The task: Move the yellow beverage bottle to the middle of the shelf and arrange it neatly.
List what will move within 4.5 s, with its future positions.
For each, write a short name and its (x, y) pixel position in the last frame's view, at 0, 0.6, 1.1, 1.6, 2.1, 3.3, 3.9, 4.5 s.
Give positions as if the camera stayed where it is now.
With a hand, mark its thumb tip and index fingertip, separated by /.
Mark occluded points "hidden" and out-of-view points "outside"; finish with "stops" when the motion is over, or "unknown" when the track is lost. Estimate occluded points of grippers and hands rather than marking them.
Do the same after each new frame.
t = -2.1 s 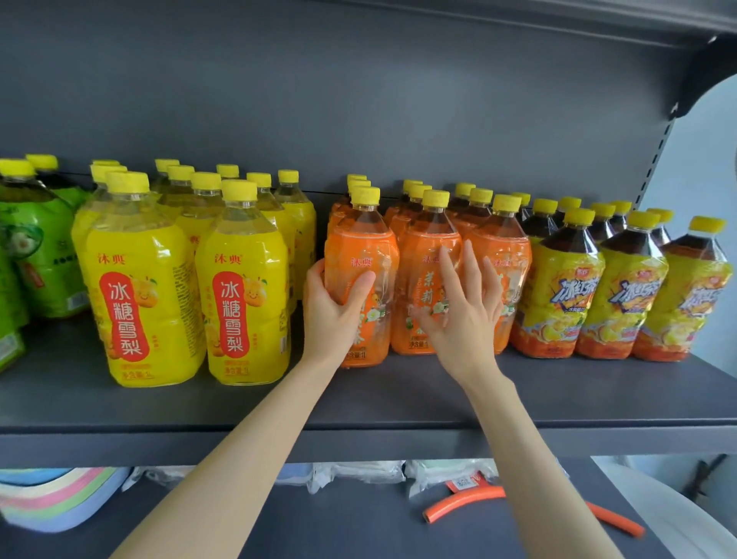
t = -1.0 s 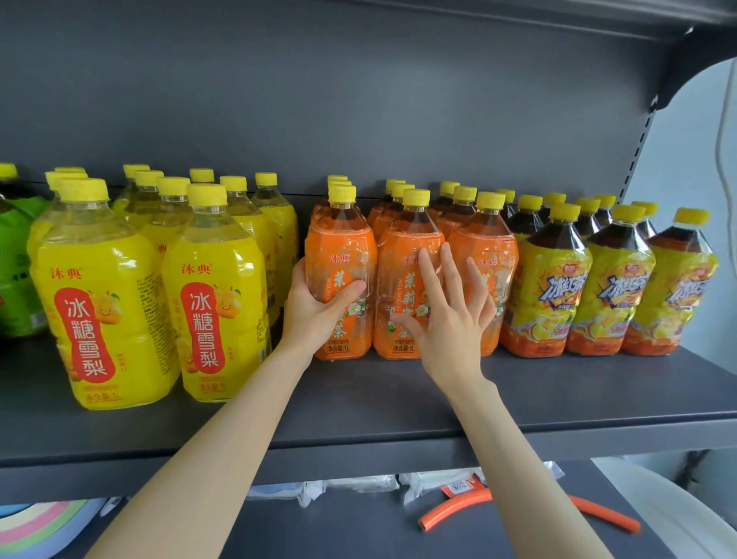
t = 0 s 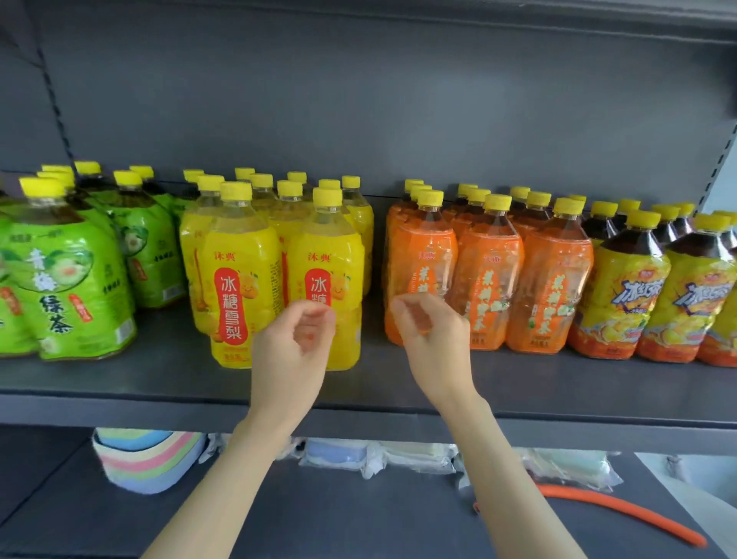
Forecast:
yellow pear drink bottle: (240, 280) (242, 279) (192, 276) stops
yellow pear drink bottle: (326, 282) (319, 285) (267, 282) (267, 281) (365, 294) (399, 297) stops
yellow pear drink bottle: (287, 236) (287, 236) (286, 244) (285, 252) (285, 260) (339, 267) (345, 268) (345, 268)
left hand: (336, 309)/(334, 308) (257, 295)/(218, 257) (195, 292)/(170, 255) (209, 298)/(208, 273) (286, 261)/(249, 251) (338, 266)/(324, 252) (288, 229)/(319, 241) (310, 230)/(348, 244)
right hand: (396, 302)/(392, 301) (286, 299)/(345, 278) (226, 295)/(296, 276) (238, 301)/(290, 277) (344, 311)/(379, 286) (380, 314)/(417, 288) stops

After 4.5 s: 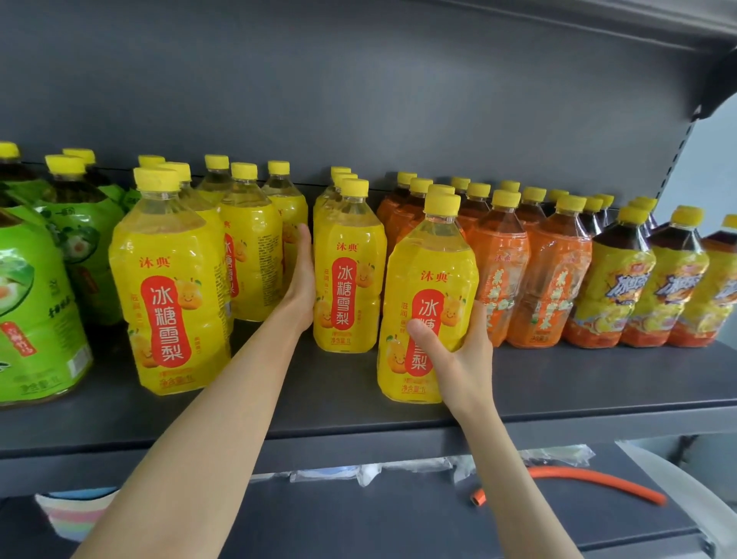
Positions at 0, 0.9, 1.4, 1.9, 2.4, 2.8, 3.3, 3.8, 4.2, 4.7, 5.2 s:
yellow pear drink bottle: (170, 288) (170, 288) (170, 288) (170, 288) (180, 288) (157, 282) (150, 276) (164, 275) (157, 271) stops
yellow pear drink bottle: (428, 302) (430, 303) (430, 303) (421, 306) (296, 298) (248, 282) (241, 272) (268, 267) (264, 267) (311, 298) (349, 296)
yellow pear drink bottle: (349, 270) (354, 269) (354, 268) (338, 258) stops
yellow pear drink bottle: (251, 246) (251, 246) (251, 246) (251, 246) (251, 246) (251, 246) (251, 246) (251, 246) (251, 246) (247, 239) (273, 245)
left hand: (308, 229)/(349, 243) (343, 250)/(330, 240) (350, 251)/(329, 243) (311, 294)/(296, 276) (193, 283)/(120, 249) (158, 279)/(139, 247) (148, 266)/(120, 233) (161, 266)/(132, 235) (151, 279)/(91, 245) (238, 264)/(228, 243) (259, 255)/(237, 254)
right hand: (409, 325)/(443, 294) (413, 324)/(445, 291) (409, 322)/(443, 297) (403, 329)/(435, 295) (266, 322)/(333, 274) (219, 298)/(284, 267) (216, 280)/(268, 257) (241, 272)/(294, 256) (242, 275)/(298, 256) (293, 313)/(338, 283) (335, 312)/(372, 287)

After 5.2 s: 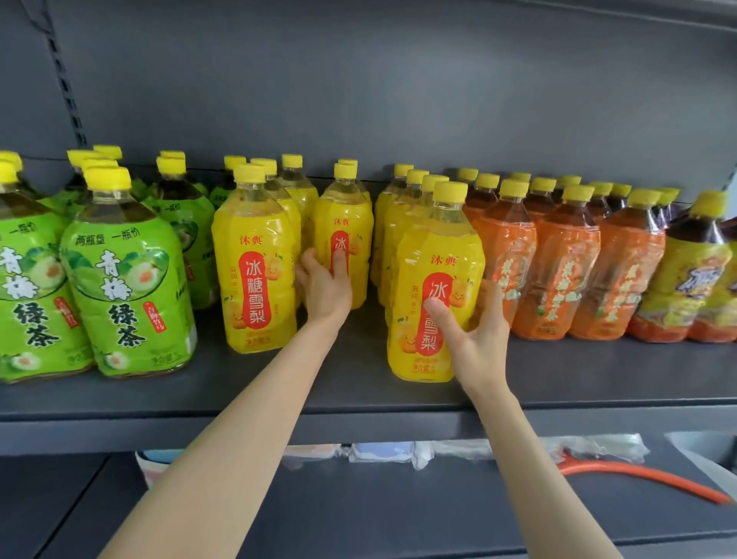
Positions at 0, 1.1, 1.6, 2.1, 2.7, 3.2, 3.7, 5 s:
yellow pear drink bottle: (436, 286) (436, 287) (368, 281) (355, 263) (357, 259) (352, 258) (354, 258) (346, 254)
yellow pear drink bottle: (415, 236) (415, 236) (415, 236) (426, 262) (425, 261) (424, 260) (425, 261) (389, 249)
yellow pear drink bottle: (343, 239) (349, 239) (334, 210) stops
left hand: (337, 248)/(313, 247) (340, 252)/(314, 244) (375, 267)/(339, 243) (371, 255)/(333, 231) (370, 257)/(346, 236) (365, 254)/(335, 233) (365, 255)/(339, 234) (230, 270)/(241, 254)
right hand: (427, 299)/(457, 277) (433, 304)/(455, 277) (435, 266)/(417, 255) (410, 271)/(447, 248) (416, 265)/(426, 250) (414, 264)/(429, 248) (413, 265)/(437, 246) (257, 271)/(289, 260)

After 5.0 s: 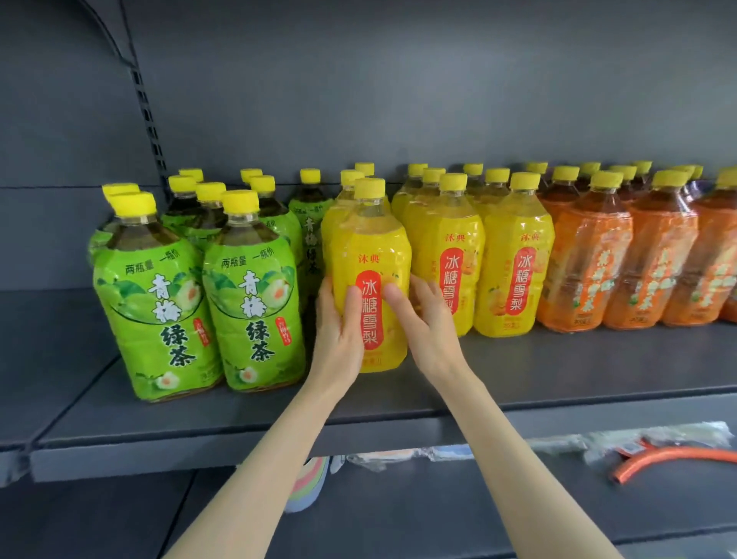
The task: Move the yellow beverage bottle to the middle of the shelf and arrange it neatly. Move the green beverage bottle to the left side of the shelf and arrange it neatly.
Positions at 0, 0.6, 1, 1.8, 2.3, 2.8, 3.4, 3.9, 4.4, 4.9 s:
yellow pear drink bottle: (370, 279) (479, 289) (480, 287) (479, 286) (399, 285) (379, 269) (380, 263) stops
yellow pear drink bottle: (336, 225) (361, 247) (372, 244) (369, 243) (356, 216) stops
left hand: (354, 281)/(342, 264) (365, 251)/(318, 246) (378, 249)/(333, 247) (381, 254)/(332, 256) (394, 260)/(366, 247) (404, 264)/(351, 231) (397, 263)/(358, 232) (399, 263)/(356, 235) (262, 338)/(250, 326) (182, 311)/(131, 282)
right hand: (383, 281)/(390, 267) (499, 282)/(502, 260) (498, 281)/(501, 260) (501, 285)/(505, 264) (425, 276)/(412, 275) (434, 287)/(462, 227) (436, 287)/(463, 230) (437, 290)/(460, 232) (336, 308)/(336, 298) (210, 312)/(286, 273)

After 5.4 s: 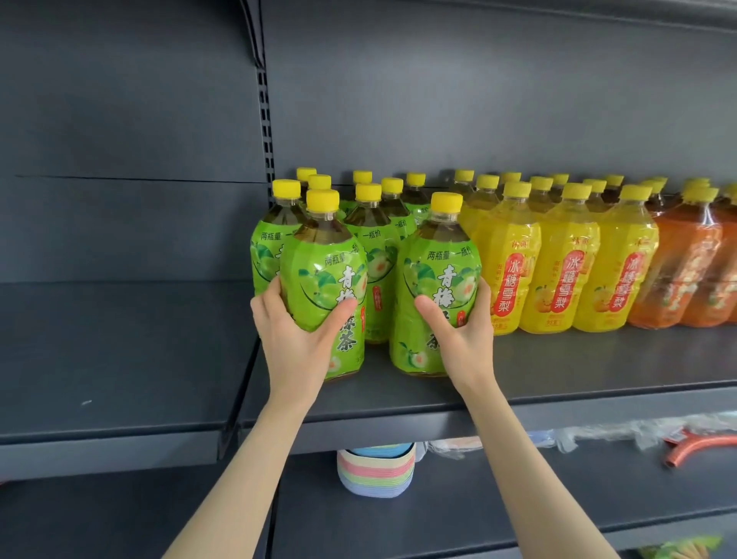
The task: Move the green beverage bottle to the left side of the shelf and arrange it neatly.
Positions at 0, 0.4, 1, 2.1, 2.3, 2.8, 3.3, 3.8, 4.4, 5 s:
green plum tea bottle: (324, 288) (316, 287) (291, 283) stops
green plum tea bottle: (435, 288) (436, 289) (391, 304) (371, 291) (371, 293) (373, 293) (371, 292) (389, 294) (451, 275) (444, 266)
green plum tea bottle: (397, 219) (397, 219) (397, 219) (417, 252) (422, 253) (426, 251) (425, 249) (416, 219) stops
left hand: (354, 302)/(287, 270) (351, 301)/(272, 275) (416, 306)/(341, 288) (388, 292)/(320, 280) (388, 293)/(320, 283) (388, 293)/(320, 282) (385, 293)/(320, 282) (402, 296)/(338, 277) (435, 281)/(413, 266) (425, 264)/(402, 263)
right hand: (417, 299)/(462, 269) (437, 292)/(445, 272) (416, 295)/(392, 280) (429, 243)/(444, 230) (428, 252)/(454, 230) (421, 274)/(454, 223) (430, 271)/(454, 222) (442, 272)/(445, 254) (467, 310)/(478, 275) (456, 304)/(478, 258)

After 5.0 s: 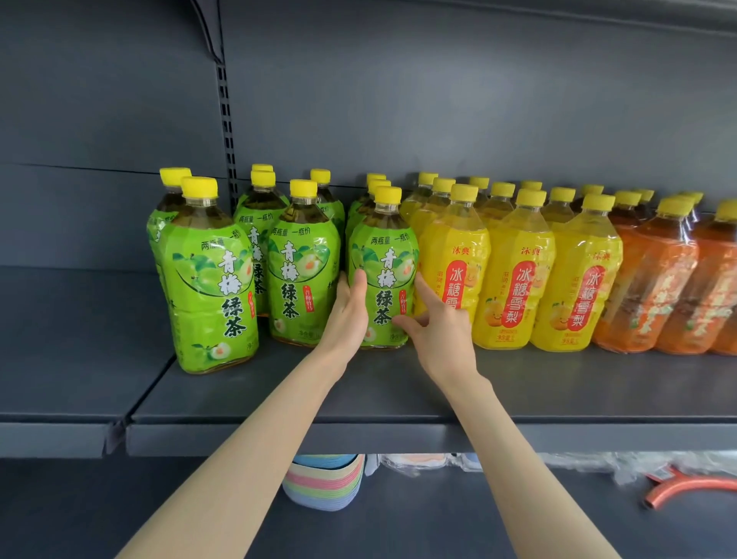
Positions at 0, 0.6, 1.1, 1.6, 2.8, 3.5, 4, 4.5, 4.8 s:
green plum tea bottle: (208, 279) (208, 279) (208, 279) (208, 279) (202, 279) (203, 279) (196, 277) (255, 285) (296, 275)
green plum tea bottle: (303, 265) (303, 265) (303, 265) (303, 265) (280, 257) (277, 248) (266, 244) (159, 211) (159, 211)
left hand: (357, 267)/(345, 265) (360, 265)/(348, 262) (360, 263)/(346, 260) (354, 285)/(352, 284) (224, 294)/(174, 257) (221, 294)/(174, 257) (216, 294)/(169, 263) (226, 280)/(217, 252) (267, 267)/(276, 249)
right hand: (393, 311)/(422, 264) (396, 310)/(424, 262) (395, 307)/(421, 260) (397, 303)/(410, 275) (294, 280)/(345, 251) (300, 272)/(339, 248) (303, 269)/(339, 239) (284, 286)/(291, 272) (299, 307)/(333, 271)

